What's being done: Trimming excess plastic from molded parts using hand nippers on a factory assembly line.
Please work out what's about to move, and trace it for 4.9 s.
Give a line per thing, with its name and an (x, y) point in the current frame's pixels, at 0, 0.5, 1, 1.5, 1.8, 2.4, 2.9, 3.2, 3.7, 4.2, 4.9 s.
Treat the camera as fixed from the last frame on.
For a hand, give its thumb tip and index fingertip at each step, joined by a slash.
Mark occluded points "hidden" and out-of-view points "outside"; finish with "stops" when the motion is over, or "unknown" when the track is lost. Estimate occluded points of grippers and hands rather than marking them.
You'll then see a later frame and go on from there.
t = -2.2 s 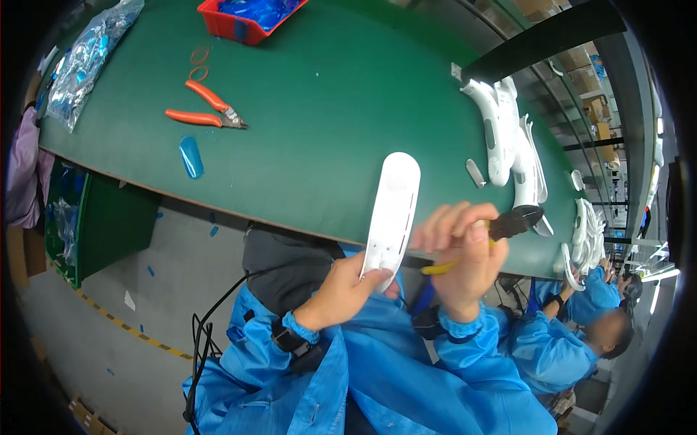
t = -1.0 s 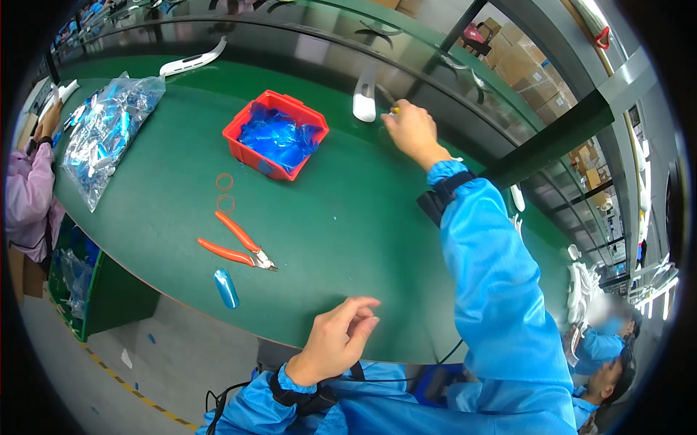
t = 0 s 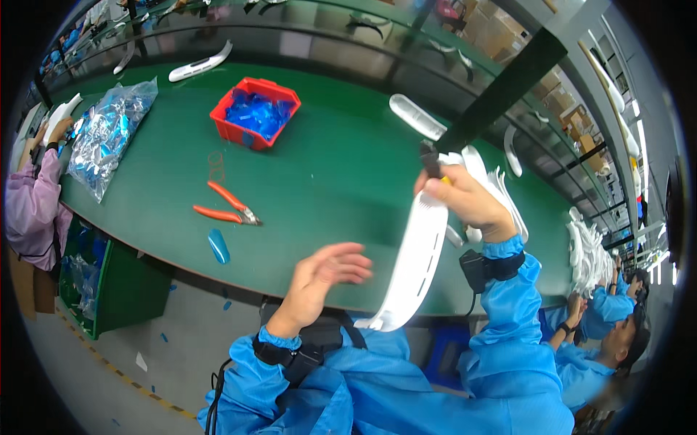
yellow-handled nippers: (433, 166) (438, 237) (421, 273) (428, 277) (430, 278) (416, 281) (418, 286) (421, 285) (436, 284) stops
white curved plastic shell: (415, 261) (380, 315) (377, 311) (378, 311) (378, 310) (376, 312) (378, 313) (378, 312) stops
left hand: (331, 257)/(358, 246) (358, 309)/(398, 321) (360, 308)/(398, 319) (361, 311)/(398, 322) (362, 310)/(398, 322) (362, 309)/(398, 321) (362, 310)/(397, 320) (360, 307)/(398, 322) (362, 308)/(399, 323) stops
right hand: (424, 186)/(420, 193) (434, 224)/(420, 243) (413, 268)/(399, 284) (420, 272)/(407, 285) (421, 273)/(408, 286) (398, 277)/(391, 283) (403, 279)/(392, 289) (410, 278)/(399, 289) (426, 277)/(414, 289) (413, 280)/(402, 289) (419, 277)/(407, 288)

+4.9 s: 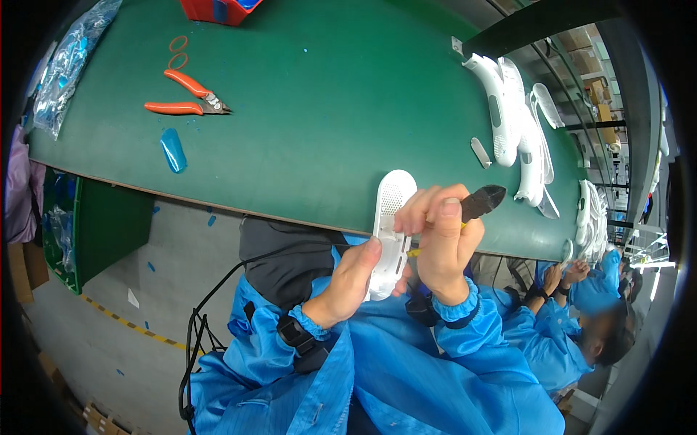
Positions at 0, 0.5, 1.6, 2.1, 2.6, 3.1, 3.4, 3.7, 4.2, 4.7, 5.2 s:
yellow-handled nippers: (464, 211) (453, 214) (466, 193) (453, 205) (452, 216) (447, 221) (466, 213) (460, 209) (454, 212) (452, 231) (463, 202)
white curved plastic shell: (390, 236) (389, 237) (382, 201) (384, 198) (385, 200) (387, 199) (386, 201) (387, 198) (390, 195) (390, 193) (420, 196)
left hand: (368, 236)/(406, 260) (371, 236)/(405, 267) (381, 254)/(384, 244) (383, 252)/(387, 241) (385, 255)/(387, 244) (384, 253)/(388, 245) (386, 259)/(393, 249) (383, 257)/(392, 251) (385, 256)/(396, 253) (384, 258)/(390, 250) (401, 279)/(395, 208)
right hand: (449, 200)/(430, 212) (439, 204)/(423, 219) (456, 181)/(433, 200) (440, 194)/(419, 215) (432, 209)/(416, 222) (426, 215)/(411, 221) (454, 202)/(431, 216) (445, 198)/(422, 212) (441, 199)/(418, 216) (433, 221)/(416, 227) (434, 209)/(431, 190)

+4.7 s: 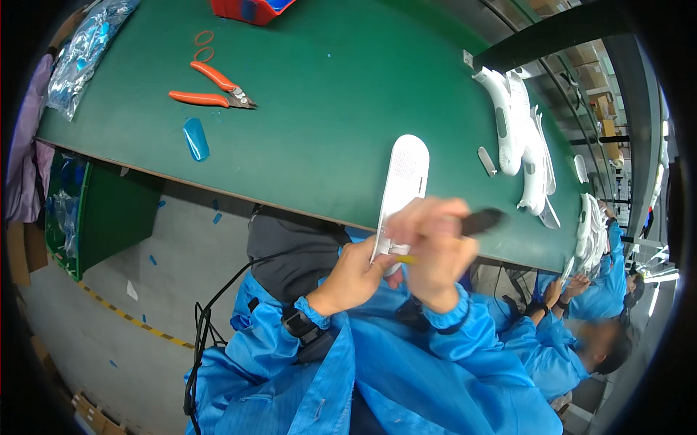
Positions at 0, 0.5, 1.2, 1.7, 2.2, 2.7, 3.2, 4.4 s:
yellow-handled nippers: (461, 227) (470, 204) (474, 93) (465, 27) outside outside (506, 16) (442, 135)
white curved plastic shell: (400, 196) (429, 197) (459, 208) (430, 13) (423, 8) stops
white curved plastic shell: hidden outside outside outside outside outside (560, 30) (173, 210)
left hand: (392, 258)/(398, 251) (409, 277)/(406, 207) (426, 297)/(423, 237) (346, 168)/(344, 133) (341, 174)/(346, 149) (338, 173)/(344, 155) (301, 147)/(322, 124) (123, 257)/(174, 202)
right hand: (443, 217)/(427, 223) (443, 210)/(440, 192) (450, 199)/(430, 196) (448, 44)/(460, 34) outside outside (480, 9)/(466, 16) (439, 114)/(427, 135)

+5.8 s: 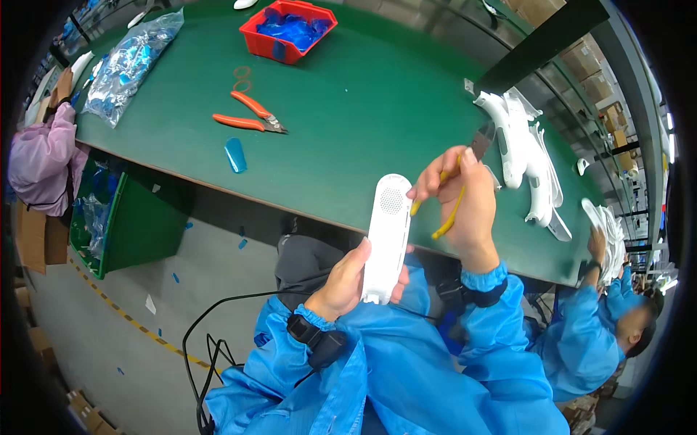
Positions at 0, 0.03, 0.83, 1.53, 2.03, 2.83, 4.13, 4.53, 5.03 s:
yellow-handled nippers: (466, 169) (464, 168) (442, 175) (450, 181) (439, 177) (435, 187) (445, 183) (429, 182) (470, 178)
white curved plastic shell: (387, 238) (387, 236) (389, 232) (391, 231) (391, 230) (389, 231) (393, 234) (389, 234) (393, 212)
left hand: (363, 238)/(404, 249) (364, 236)/(405, 248) (372, 241)/(412, 265) (373, 242)/(413, 264) (374, 243)/(413, 264) (374, 239)/(410, 271) (376, 241)/(410, 268) (368, 239)/(404, 256) (394, 264)/(396, 258)
right hand: (471, 147)/(447, 168) (468, 150)/(444, 171) (433, 168)/(419, 189) (447, 172)/(428, 191) (432, 165)/(417, 190) (426, 173)/(414, 193) (428, 173)/(415, 184) (413, 174)/(405, 185) (458, 165)/(440, 183)

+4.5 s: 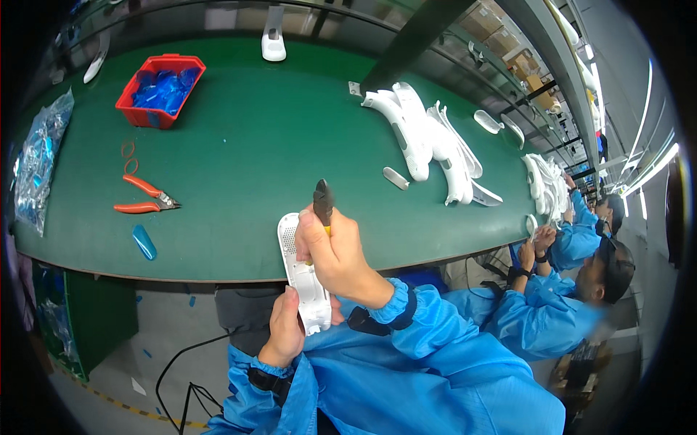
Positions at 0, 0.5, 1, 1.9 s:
yellow-handled nippers: (323, 217) (360, 205) (340, 226) (343, 226)
white curved plastic shell: (304, 274) (304, 250) stops
left hand: (285, 286)/(328, 287) (320, 297)/(321, 289) stops
right hand: (304, 216)/(301, 226) (344, 196)/(333, 218) (326, 223)/(319, 242) (332, 222)/(326, 245)

